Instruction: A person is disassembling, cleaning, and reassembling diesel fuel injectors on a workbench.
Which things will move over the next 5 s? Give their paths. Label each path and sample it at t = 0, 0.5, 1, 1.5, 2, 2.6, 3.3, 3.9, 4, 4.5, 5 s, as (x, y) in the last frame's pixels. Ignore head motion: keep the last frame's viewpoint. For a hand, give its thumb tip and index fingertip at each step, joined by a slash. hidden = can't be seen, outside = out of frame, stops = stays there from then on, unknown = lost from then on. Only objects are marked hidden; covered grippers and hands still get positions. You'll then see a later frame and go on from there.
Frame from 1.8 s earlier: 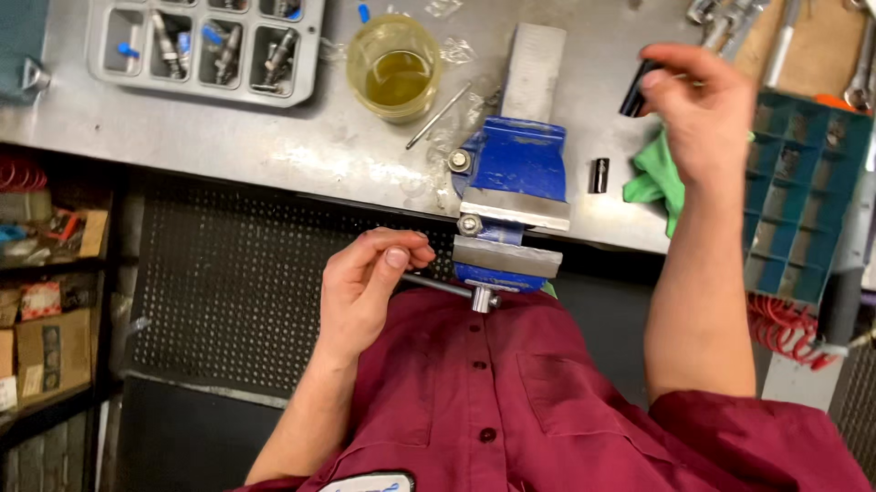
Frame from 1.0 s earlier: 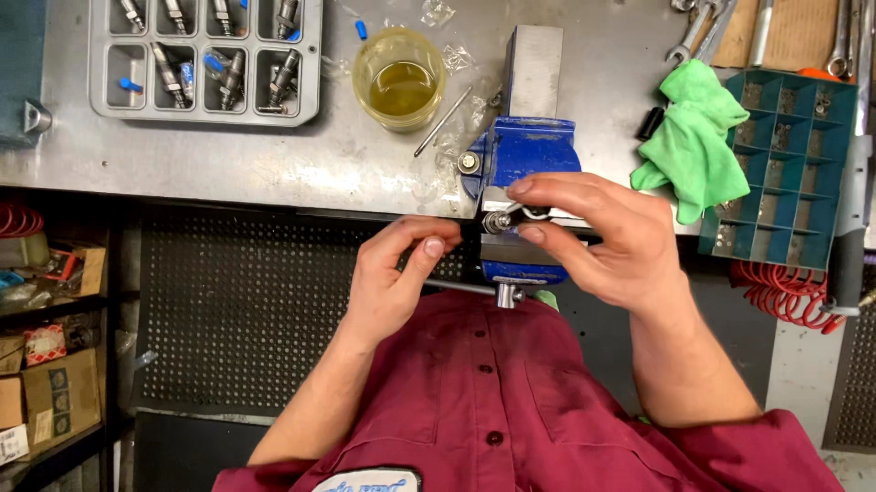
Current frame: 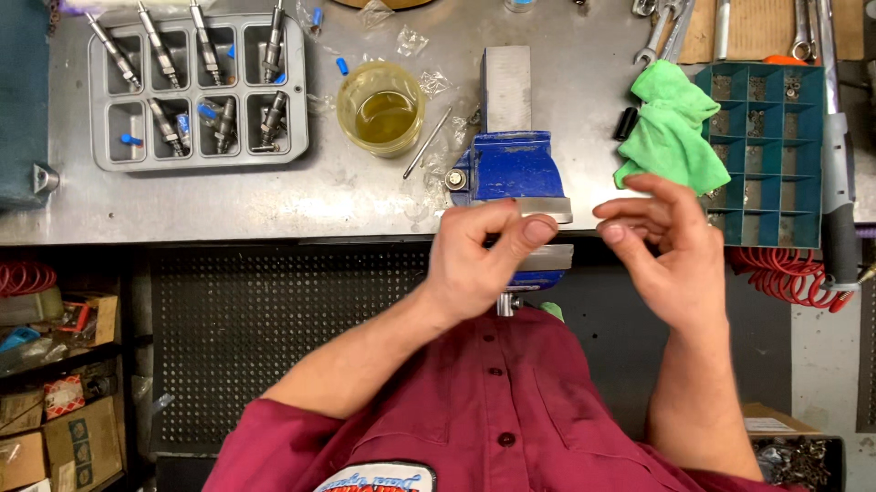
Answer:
left hand: (545, 225)/(505, 260) (543, 219)/(533, 234) (530, 206)/(492, 253) (543, 203)/(528, 244) (550, 191)/(506, 244) (514, 198)/(506, 247) (525, 217)/(522, 224) (521, 202)/(514, 227) (526, 203)/(517, 229) (445, 217)/(479, 190) (477, 263)/(473, 208)
right hand: (605, 228)/(629, 185) (577, 234)/(573, 215) (600, 236)/(594, 223) (561, 238)/(551, 178) (614, 190)/(517, 139) (662, 144)/(669, 122) (620, 234)/(510, 154) (578, 236)/(491, 178) (587, 230)/(501, 170) (486, 254)/(465, 210) (591, 141)/(581, 119)

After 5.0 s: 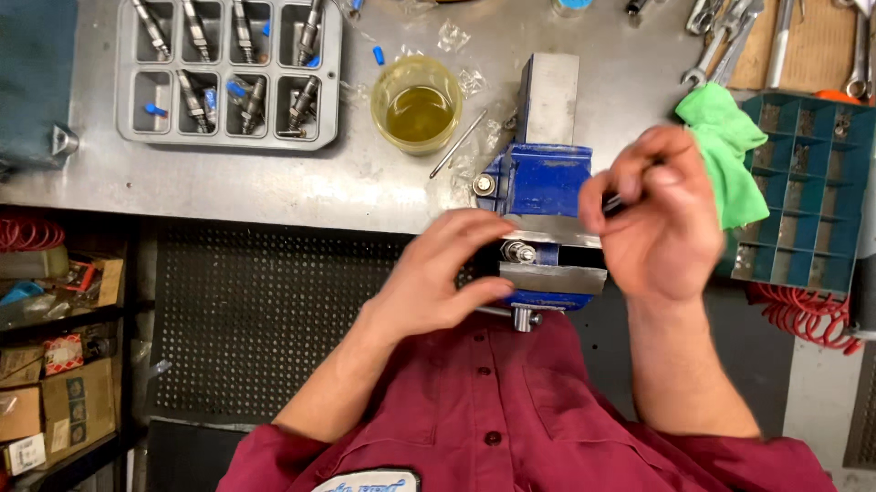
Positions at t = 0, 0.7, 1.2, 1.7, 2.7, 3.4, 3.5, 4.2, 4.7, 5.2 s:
small black socket: (615, 202) (302, 205) (352, 161) stops
steel fuel injector: (517, 251) (517, 251) (517, 251) (517, 251) (520, 253) (514, 246) (513, 248) (503, 263) (192, 127) (141, 83)
steel vise handle: (495, 313) (495, 313) (495, 313) (495, 313) (483, 309) (530, 315) (551, 318) (513, 311) stops
left hand: (511, 288)/(511, 229) (166, 217)/(179, 196) (166, 205)/(183, 193) (309, 231)/(329, 227) (529, 284)/(542, 266) (572, 281)/(518, 270) (573, 281)/(518, 271) (558, 299)/(503, 290) (193, 118)/(216, 99) (152, 80)/(137, 57)
right hand: (651, 177)/(642, 152) (267, 204)/(274, 174) (333, 164)/(342, 153) (340, 259)/(350, 248) (463, 276)/(448, 284) (562, 306)/(547, 293) (603, 310)/(591, 300) (458, 254)/(461, 267) (399, 265)/(406, 267) (185, 190)/(209, 200)

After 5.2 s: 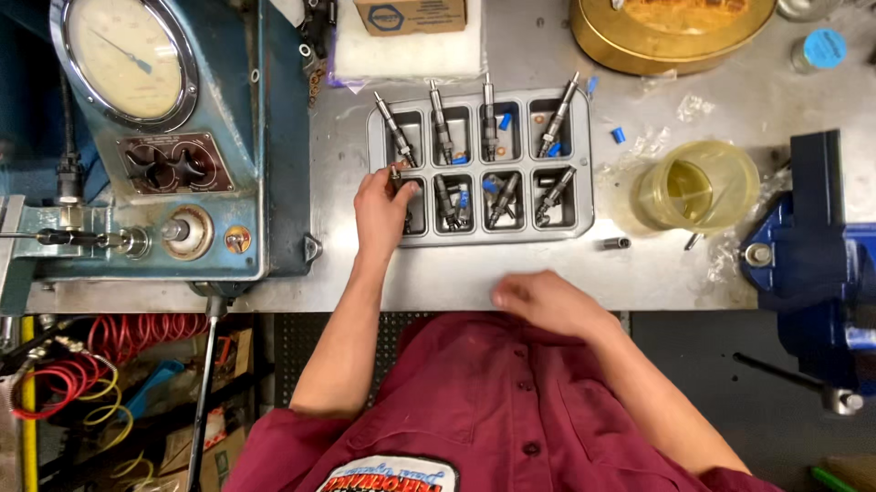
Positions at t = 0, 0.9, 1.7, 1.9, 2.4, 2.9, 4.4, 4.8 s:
steel fuel injector: (445, 202) (454, 205) outside outside outside outside outside outside
steel vise handle: (790, 379) (790, 379) (790, 379) (790, 379) (778, 373) (762, 391) (754, 369) (750, 382)
left hand: (414, 187)/(398, 168) (462, 187)/(450, 183) outside outside outside outside outside outside
right hand: (492, 300)/(495, 302) (525, 207)/(531, 195) (822, 425)/(804, 417) (804, 418)/(789, 410) (805, 366)/(809, 359) (702, 387)/(679, 353) (765, 357)/(720, 368) (738, 372)/(717, 381)

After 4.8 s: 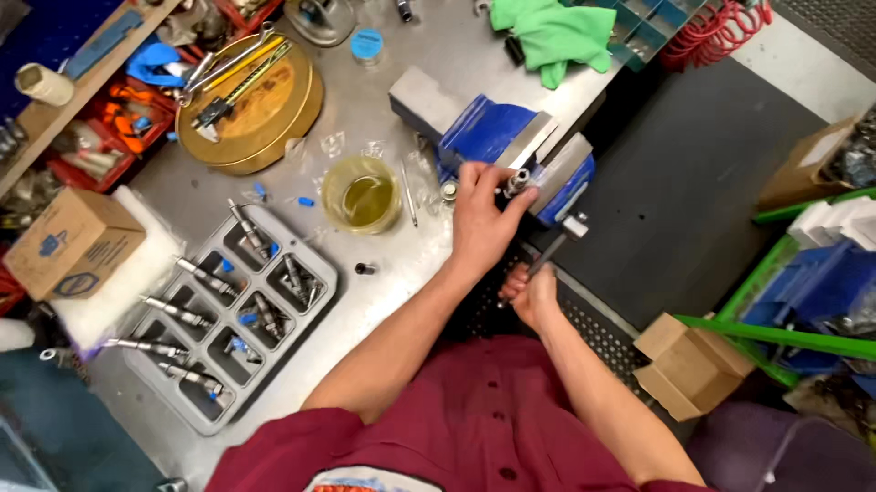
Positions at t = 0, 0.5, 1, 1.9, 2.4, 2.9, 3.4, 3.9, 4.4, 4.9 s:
blue-capped injector nozzle in clear wrapper: (239, 346) (239, 346) (239, 346) (239, 346) (226, 344) (206, 346) (266, 328) (294, 337) (292, 325) (289, 314)
yellowish plastic cup of fluid: (361, 195) (361, 195) (361, 195) (361, 195) (361, 195) (361, 195) (361, 195) (350, 165) (329, 104) (337, 118)
slim metal hobby knife: (409, 194) (409, 194) (409, 194) (409, 194) (409, 194) (409, 194) (409, 194) (409, 194) (409, 194) (377, 182)
left hand: (534, 193)/(513, 178) (483, 264)/(485, 258) (375, 318)/(376, 313) (201, 360)/(205, 363) (225, 349)/(219, 340) (218, 357)/(209, 327) (272, 329)/(276, 319) (299, 341)/(308, 330) (305, 323)/(298, 312) (298, 295)/(303, 305)
right hand: (538, 256)/(528, 278) (652, 203)/(644, 202) (411, 285)/(401, 278) (233, 353)/(225, 349) (251, 353)/(248, 348) (207, 340)/(200, 333) (310, 270)/(312, 278) (376, 176)/(386, 165) (347, 111)/(367, 105) (391, 196)/(395, 198)

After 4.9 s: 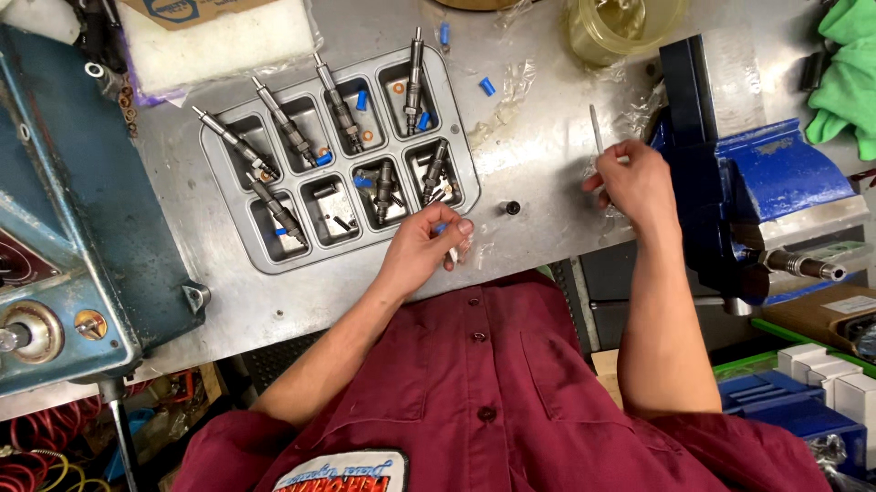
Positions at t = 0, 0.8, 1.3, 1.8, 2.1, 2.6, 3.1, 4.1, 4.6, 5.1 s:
small black socket: (511, 208) (515, 210) (537, 216) (578, 144) (584, 140) stops
blue-capped injector nozzle in clear wrapper: (443, 232) (431, 255) (468, 261) (457, 241) (465, 236) (477, 226) (531, 236) stops
slim metal hobby knife: (598, 139) (512, 201) (532, 199) (601, 136) (551, 221) (526, 226) (541, 168) (542, 202) (592, 159) (553, 198)
left hand: (471, 223)/(463, 232) (442, 265)/(446, 237) (475, 270)/(482, 244) (463, 273)/(460, 268) (488, 255)/(484, 257) (479, 275)/(492, 256) (470, 280)/(489, 256) (507, 270)/(524, 232) stops
right hand: (601, 165)/(598, 167) (501, 224)/(507, 207) (531, 228)/(541, 203) (592, 139)/(600, 139) (538, 218)/(534, 218) (494, 247)/(497, 239) (510, 194)/(514, 185) (517, 223)/(517, 215) (566, 173)/(569, 166) (520, 215)/(538, 220)

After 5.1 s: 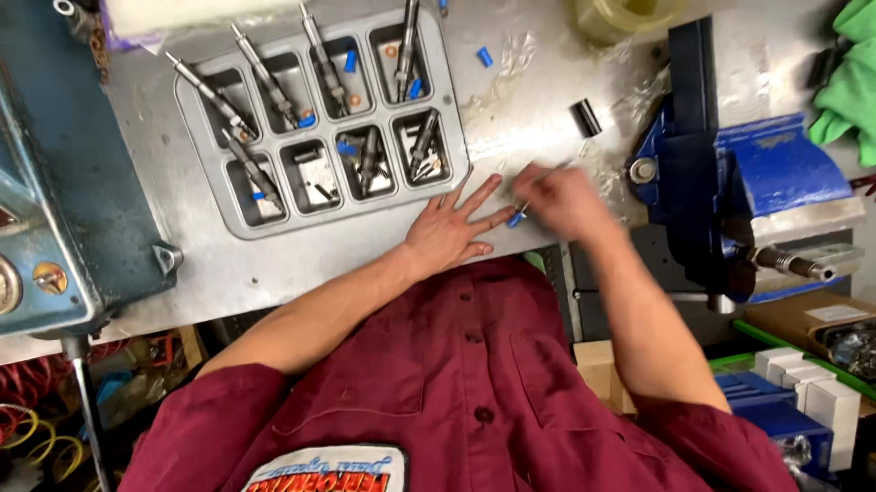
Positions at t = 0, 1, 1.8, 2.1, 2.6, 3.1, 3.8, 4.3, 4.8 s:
blue-capped injector nozzle in clear wrapper: (519, 215) (519, 215) (488, 233) (529, 200) (438, 202) (463, 193) (479, 212) (478, 206) (475, 204)
slim metal hobby knife: (545, 175) hidden (529, 220) (586, 193) (513, 206) (542, 233) (546, 243) (517, 266) (572, 221)
left hand: (490, 251)/(515, 212) (492, 239)/(515, 204) (457, 219)/(452, 214) (127, 223)/(124, 227) (436, 219)/(431, 195) (455, 208)/(451, 213) (490, 236)/(473, 225) (474, 214)/(483, 230) (496, 223)/(474, 214)
right hand: (509, 190)/(528, 198) (577, 203)/(563, 193) (487, 211)/(492, 225) (528, 175)/(530, 191) (453, 203)/(455, 168) (473, 216)/(477, 218) (501, 212)/(520, 246) (490, 238)/(506, 253) (503, 207)/(490, 168)

